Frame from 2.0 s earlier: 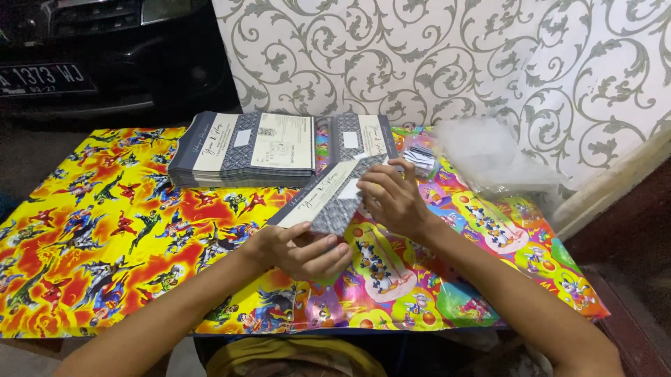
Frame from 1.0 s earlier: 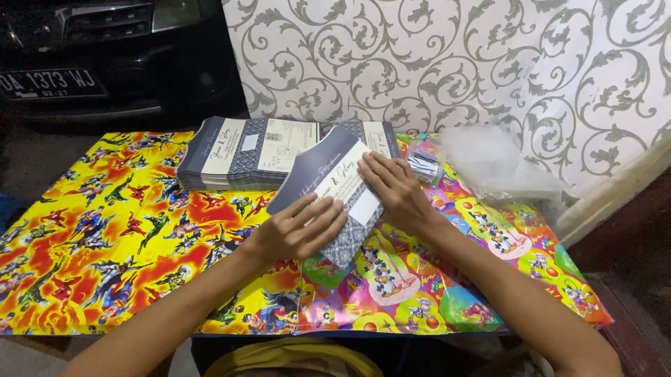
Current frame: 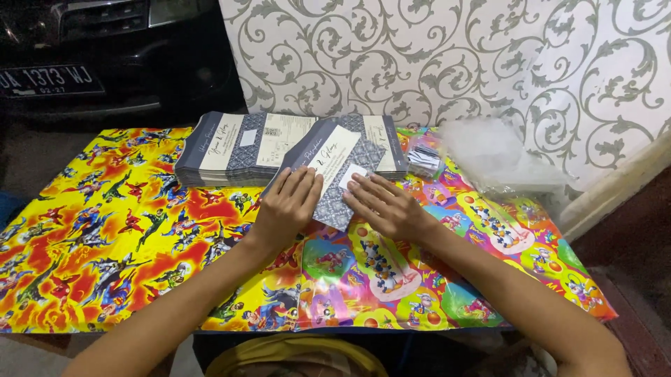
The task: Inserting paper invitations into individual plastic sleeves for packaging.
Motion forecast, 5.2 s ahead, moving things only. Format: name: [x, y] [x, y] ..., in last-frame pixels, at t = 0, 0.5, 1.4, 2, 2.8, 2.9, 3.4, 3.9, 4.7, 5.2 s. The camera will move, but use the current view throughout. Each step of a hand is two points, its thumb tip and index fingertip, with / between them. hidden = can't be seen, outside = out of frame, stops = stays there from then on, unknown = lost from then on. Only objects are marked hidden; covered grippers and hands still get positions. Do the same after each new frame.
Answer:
navy and cream invitation card: [330, 173] [334, 172] [338, 164] [338, 172] [329, 186] [328, 178] [323, 193] [323, 190] [337, 184] [342, 180]
left hand: [317, 191]/[323, 179] [321, 192]/[327, 181] [313, 186]/[326, 173] [322, 196]/[332, 182] [338, 238]/[349, 230] [341, 238]/[348, 230] [341, 246]/[342, 237] [341, 249]/[341, 241] [328, 209]/[337, 198] [313, 193]/[325, 181]
right hand: [366, 207]/[340, 198] [349, 230]/[341, 226] [356, 205]/[339, 200] [374, 182]/[353, 166] [364, 198]/[348, 196] [368, 200]/[347, 197] [361, 197]/[348, 189] [373, 177]/[365, 169] [383, 171]/[374, 163] [388, 166]/[379, 156]

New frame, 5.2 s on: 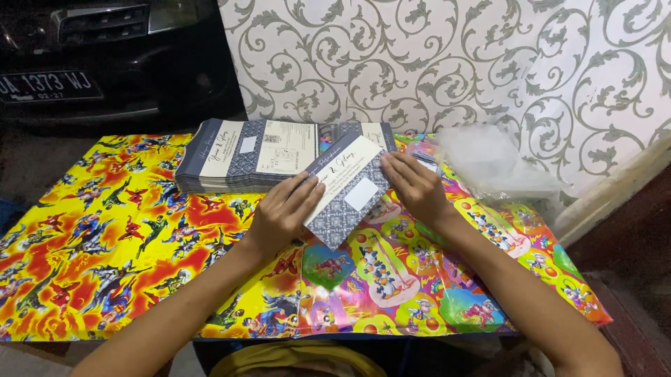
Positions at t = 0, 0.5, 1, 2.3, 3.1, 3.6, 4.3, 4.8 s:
navy and cream invitation card: [342, 186] [339, 186] [341, 187] [322, 235] [336, 218] [343, 242] [353, 232] [330, 203]
left hand: [314, 200]/[326, 188] [317, 220]/[323, 185] [310, 201]/[325, 185] [316, 231]/[308, 200] [317, 201]/[308, 197] [328, 218]/[322, 217] [322, 205]/[318, 203] [274, 168]/[312, 189]
right hand: [387, 173]/[378, 163] [390, 172]/[376, 163] [385, 174]/[367, 166] [357, 225]/[347, 210] [374, 176]/[381, 159] [349, 206]/[354, 206] [353, 200]/[358, 201] [370, 202]/[366, 204]

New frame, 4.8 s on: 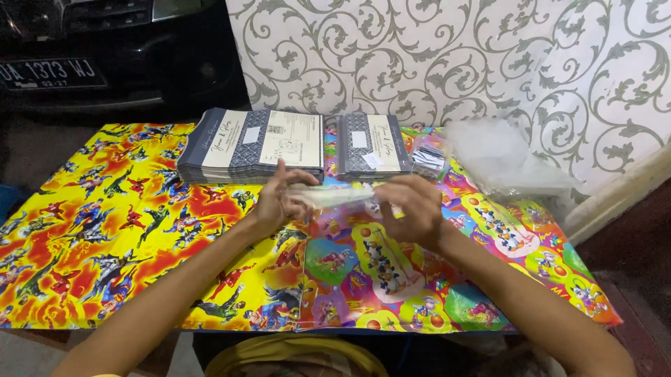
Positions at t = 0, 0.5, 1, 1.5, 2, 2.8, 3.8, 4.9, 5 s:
navy and cream invitation card: [335, 196] [331, 190] [347, 205] [352, 211] [354, 209] [359, 225] [360, 236] [390, 232] [398, 229]
left hand: [279, 159]/[317, 181] [312, 178]/[320, 179] [335, 213]/[324, 220] [331, 201]/[312, 216] [317, 184]/[306, 208] [281, 161]/[290, 184] [335, 221]/[335, 207] [354, 254]/[353, 233] [359, 260]/[363, 235]
right hand: [377, 196]/[372, 197] [371, 187]/[361, 177] [365, 176]/[364, 175] [377, 170]/[365, 187] [379, 171]/[381, 192] [367, 188]/[377, 201] [396, 178]/[407, 185] [473, 179]/[471, 176] [473, 176]/[471, 172]

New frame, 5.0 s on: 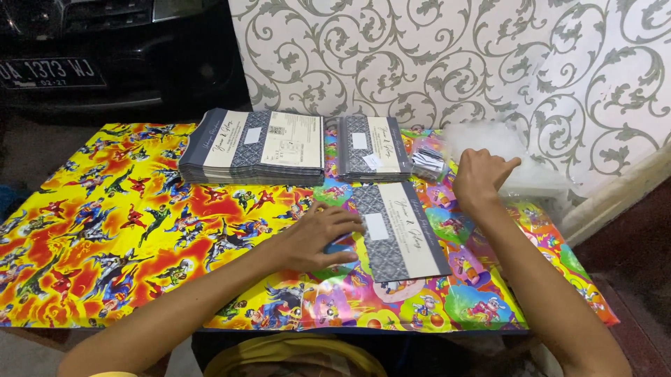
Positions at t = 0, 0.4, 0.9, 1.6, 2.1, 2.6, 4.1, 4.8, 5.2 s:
navy and cream invitation card: [398, 230] [414, 229] stops
clear plastic sleeve: hidden [489, 148] [361, 148] [342, 169] [327, 175] [328, 173] [339, 246] [344, 257] [346, 257]
left hand: [360, 261]/[363, 236] [363, 267]/[371, 236] [345, 202]/[335, 171] [309, 166]/[299, 153] [278, 156]/[276, 152] [263, 148]/[258, 144] [347, 256]/[346, 233] [333, 215]/[332, 208] [333, 215]/[333, 210]
right hand: [472, 179]/[470, 175] [479, 156]/[482, 139] [401, 163]/[391, 159] [386, 167]/[402, 142] [374, 194]/[385, 154] [399, 162]/[395, 161] [473, 148]/[471, 144] [402, 179]/[404, 173] [356, 215]/[362, 209]

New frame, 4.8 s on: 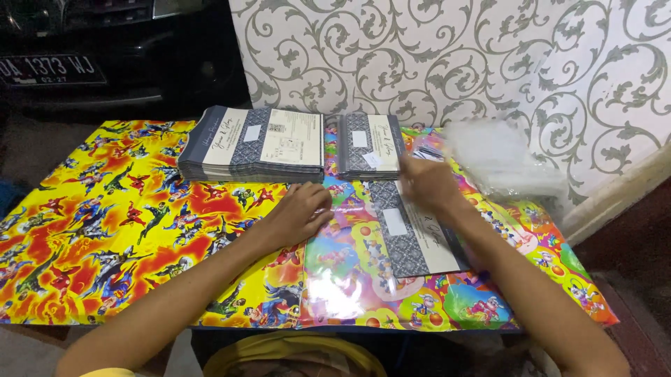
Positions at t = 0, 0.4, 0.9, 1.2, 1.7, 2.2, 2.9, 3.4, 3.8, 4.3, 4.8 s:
clear plastic sleeve: [344, 257] [346, 256] [345, 248] [339, 226] [336, 194] [333, 186] [330, 181] [335, 171] [338, 169] [340, 177] [340, 169]
left hand: [333, 215]/[332, 207] [333, 215]/[333, 209] [320, 193]/[319, 194] [305, 179]/[306, 179] [299, 176]/[297, 179] [289, 176]/[294, 183] [296, 172]/[296, 178] [303, 170]/[301, 179] [306, 178]/[294, 184] [302, 183]/[304, 179] [319, 198]/[317, 198]
right hand: [402, 178]/[404, 172] [356, 214]/[362, 208] [357, 203]/[367, 192] [356, 201]/[362, 184] [367, 197]/[365, 183] [372, 191]/[385, 165] [344, 209]/[345, 193] [342, 216]/[345, 199] [368, 185]/[363, 184] [395, 177]/[379, 166] [349, 213]/[347, 203]

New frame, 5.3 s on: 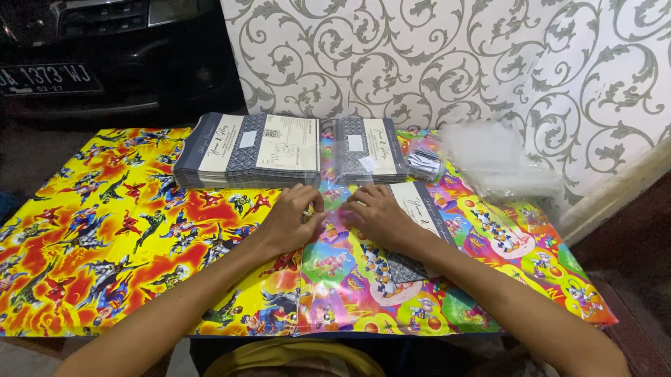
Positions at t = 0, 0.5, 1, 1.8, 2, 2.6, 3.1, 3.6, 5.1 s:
left hand: [322, 214]/[321, 212] [326, 227]/[323, 224] [324, 211]/[328, 217] [326, 210]/[326, 223] [327, 210]/[326, 222] [327, 212]/[326, 221] [326, 212]/[328, 219] [327, 219]/[327, 217] [317, 215]/[322, 209]
right hand: [346, 221]/[344, 213] [348, 222]/[345, 217] [348, 222]/[346, 220] [348, 224]/[347, 221] [348, 224]/[348, 223] [351, 227]/[348, 225] [355, 230]/[349, 231] [348, 229]/[345, 220] [345, 227]/[344, 225]

